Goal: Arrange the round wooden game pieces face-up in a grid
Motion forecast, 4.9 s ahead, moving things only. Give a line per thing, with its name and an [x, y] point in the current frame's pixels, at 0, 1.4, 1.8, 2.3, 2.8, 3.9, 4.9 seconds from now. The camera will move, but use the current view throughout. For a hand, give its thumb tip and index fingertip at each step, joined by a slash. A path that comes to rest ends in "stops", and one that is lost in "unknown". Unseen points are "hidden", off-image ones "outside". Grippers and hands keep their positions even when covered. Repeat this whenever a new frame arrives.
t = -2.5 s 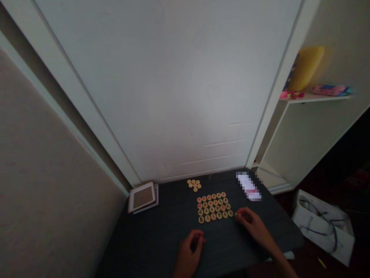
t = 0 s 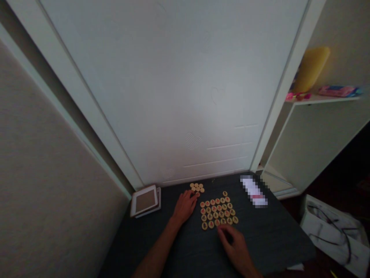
round wooden game piece with red character: [198, 194] [204, 226] [206, 230] [205, 230] [214, 221] [223, 193] [220, 186]
left hand: [197, 201]/[201, 196] [205, 225]/[207, 220] [207, 226]/[206, 228] [205, 230]/[206, 227] [208, 232]/[208, 226] [194, 226]/[194, 223] [194, 226]/[194, 224]
right hand: [219, 232]/[216, 231] [209, 230]/[206, 225] [209, 234]/[206, 226] [209, 231]/[205, 226] [216, 223]/[213, 220] [223, 195]/[221, 191] [220, 187]/[219, 186]

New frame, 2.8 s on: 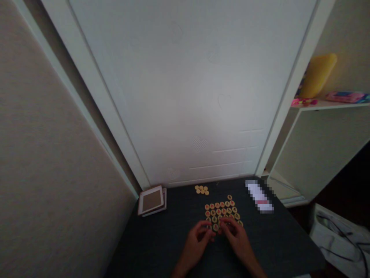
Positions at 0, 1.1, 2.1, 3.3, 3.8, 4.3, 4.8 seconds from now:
round wooden game piece with red character: [220, 223] [229, 197] [226, 190] [225, 198] stops
left hand: [214, 233]/[214, 228] [200, 228]/[199, 225] [200, 227]/[200, 226] [199, 226]/[199, 227] [198, 226]/[198, 227] [197, 227]/[197, 227] [196, 212]/[197, 212]
right hand: [222, 226]/[218, 223] [229, 198]/[227, 194] [225, 190]/[224, 190] [225, 197]/[224, 197] [227, 194]/[225, 195] [226, 198]/[225, 198] [234, 202]/[231, 202]

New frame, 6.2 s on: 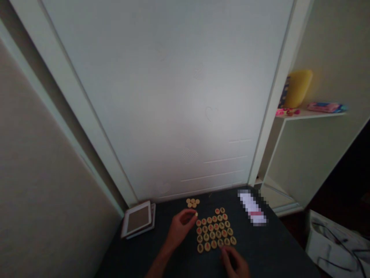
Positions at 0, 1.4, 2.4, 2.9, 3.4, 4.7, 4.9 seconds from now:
round wooden game piece with red character: [196, 214] [203, 252] [205, 247] [204, 249] [203, 248] [206, 247] [207, 246]
left hand: [196, 216]/[198, 214] [203, 251]/[204, 247] [206, 249]/[206, 247] [204, 249]/[205, 252] [204, 250]/[207, 246] [207, 249]/[209, 248] [207, 246]/[209, 248]
right hand: [220, 252]/[218, 250] [208, 260]/[204, 247] [207, 256]/[204, 245] [205, 258]/[202, 246] [207, 255]/[203, 245] [207, 250]/[207, 250] [207, 250]/[207, 249]

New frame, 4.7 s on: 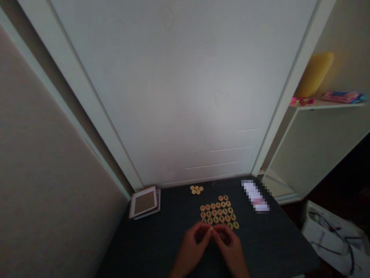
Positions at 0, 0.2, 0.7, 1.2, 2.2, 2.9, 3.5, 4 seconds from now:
round wooden game piece with red character: [211, 229] [212, 229] [211, 225] [212, 200] hidden [215, 197] [216, 197] hidden
left hand: [212, 231]/[214, 230] [213, 229]/[214, 230] [211, 224]/[211, 222] [215, 201]/[214, 199] unknown
right hand: [213, 233]/[212, 232] [213, 233]/[212, 232] [217, 230]/[215, 225] [236, 211]/[232, 205] [230, 204]/[220, 197] stops

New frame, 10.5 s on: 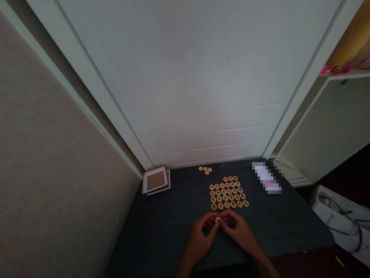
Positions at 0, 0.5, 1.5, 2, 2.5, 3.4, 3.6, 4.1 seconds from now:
round wooden game piece: [218, 220] [216, 218] [217, 217] [217, 218] [215, 217] [216, 183] [218, 174] [219, 177]
left hand: [219, 223]/[219, 216] [217, 220]/[218, 218] [218, 222]/[218, 215] [217, 222]/[217, 215] [217, 221]/[218, 216] [217, 183]/[216, 184] [220, 173]/[219, 173] [221, 176]/[220, 176]
right hand: [219, 221]/[218, 220] [217, 221]/[216, 220] [218, 218]/[217, 219] [218, 217]/[218, 219] [217, 219]/[216, 219] [239, 207]/[236, 211] [252, 200]/[249, 201] [230, 174]/[229, 173]

